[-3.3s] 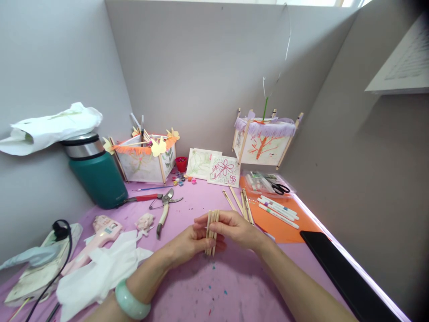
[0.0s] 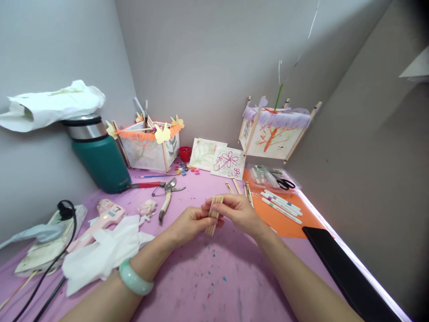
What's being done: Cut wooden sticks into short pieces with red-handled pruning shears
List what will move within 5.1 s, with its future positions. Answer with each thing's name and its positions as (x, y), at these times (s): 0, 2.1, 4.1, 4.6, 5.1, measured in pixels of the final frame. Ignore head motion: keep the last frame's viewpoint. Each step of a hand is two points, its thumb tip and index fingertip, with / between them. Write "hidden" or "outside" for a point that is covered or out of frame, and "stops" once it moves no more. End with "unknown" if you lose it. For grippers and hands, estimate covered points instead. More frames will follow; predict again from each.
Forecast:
bundle of short wooden sticks: (213, 216) (150, 213) (199, 213) (202, 216) (215, 222)
red-handled pruning shears: (166, 189) (176, 177) (258, 190) (248, 216) (236, 216)
left hand: (219, 221)/(224, 221) (158, 214)/(173, 213) (214, 210)/(215, 208) (214, 203)/(219, 205) (241, 230)/(235, 225)
right hand: (212, 206)/(206, 204) (187, 192)/(186, 182) (276, 209)/(243, 213) (248, 205)/(246, 220) (239, 232)/(226, 205)

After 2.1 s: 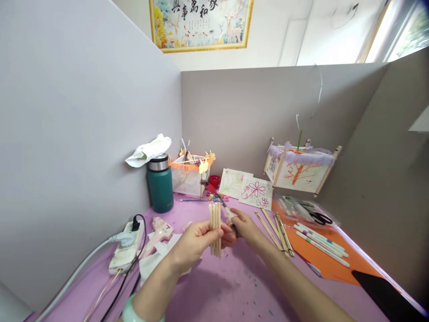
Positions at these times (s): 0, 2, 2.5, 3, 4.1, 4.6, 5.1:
bundle of short wooden sticks: (215, 228) (245, 235) (250, 237) (263, 244) (249, 237) stops
red-handled pruning shears: (223, 202) (300, 217) (290, 244) (279, 241) (282, 237) stops
left hand: (224, 229)/(230, 231) (259, 233)/(257, 232) (260, 226)/(262, 229) (289, 252)/(280, 250) (255, 230)/(258, 230) stops
right hand: (230, 216)/(226, 207) (318, 237)/(285, 239) (287, 233)/(286, 250) (285, 255)/(267, 232) (289, 266)/(271, 235) (288, 264)/(271, 236) (286, 265)/(270, 238)

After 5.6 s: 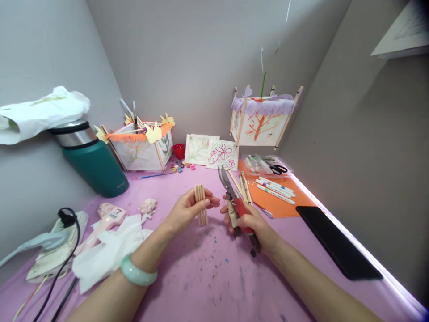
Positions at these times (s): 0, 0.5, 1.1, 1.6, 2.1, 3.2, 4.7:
red-handled pruning shears: (233, 198) (232, 198) (239, 193) (212, 176) (212, 177) (214, 179) (221, 178)
left hand: (211, 199)/(213, 196) (210, 199)/(216, 193) (211, 200)/(217, 198) (214, 201)/(218, 205) (213, 204)/(219, 205) (212, 204)/(219, 203) (213, 205)/(223, 205)
right hand: (238, 223)/(226, 201) (238, 223)/(225, 200) (232, 211)/(230, 193) (208, 191)/(208, 179) (207, 192)/(203, 181) (209, 192)/(206, 181) (220, 194)/(213, 179)

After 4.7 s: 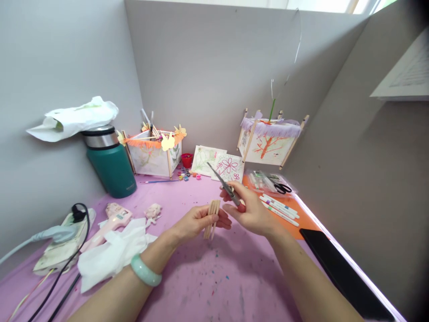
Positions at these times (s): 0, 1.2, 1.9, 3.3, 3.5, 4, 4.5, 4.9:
red-handled pruning shears: (230, 191) (243, 213) (243, 215) stops
right hand: (227, 206)/(222, 191) (256, 223)/(247, 215) (255, 229)/(246, 216) (253, 226)/(241, 210) (254, 226)/(243, 212) (260, 228)/(250, 218) (259, 228)/(250, 219) (263, 229)/(253, 222)

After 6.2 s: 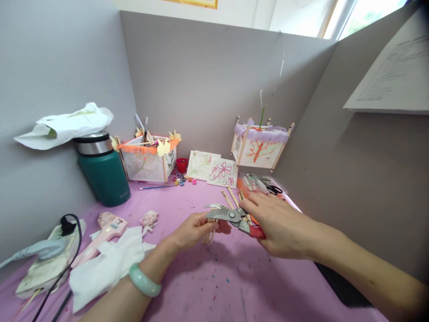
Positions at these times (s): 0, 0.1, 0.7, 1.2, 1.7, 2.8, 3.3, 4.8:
red-handled pruning shears: (239, 219) (239, 219) (242, 221) (245, 205) (246, 209) (247, 213) (248, 216) (240, 227)
left hand: (222, 224)/(229, 228) (222, 225)/(230, 228) (223, 227)/(230, 231) (220, 221)/(226, 225) (218, 220)/(222, 224) (218, 211)/(220, 214) (226, 215)/(224, 226) (227, 221)/(234, 215)
right hand: (256, 229)/(247, 219) (256, 230)/(250, 222) (265, 230)/(254, 226) (261, 223)/(257, 217) (264, 228)/(253, 218) (264, 234)/(255, 223) (265, 238)/(256, 225) (259, 241)/(252, 232)

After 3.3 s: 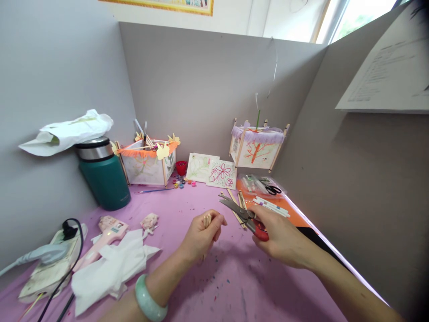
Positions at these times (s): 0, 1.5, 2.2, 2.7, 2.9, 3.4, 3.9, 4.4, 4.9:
red-handled pruning shears: (246, 216) (238, 227) (243, 232) (241, 231) (240, 231) (237, 230) (239, 232) (239, 234) (237, 236)
left hand: (224, 215)/(223, 226) (225, 222)/(232, 215) (231, 221)/(235, 212) (232, 218)/(235, 218) (231, 218)/(234, 218) (230, 217)/(235, 220) (230, 218)/(237, 220) (230, 216)/(236, 219) (231, 213)/(235, 219)
right hand: (264, 237)/(254, 225) (257, 240)/(250, 231) (262, 245)/(256, 237) (262, 244)/(257, 238) (262, 244)/(256, 238) (257, 243)/(251, 236) (262, 246)/(255, 239) (259, 246)/(251, 239) (265, 250)/(256, 245)

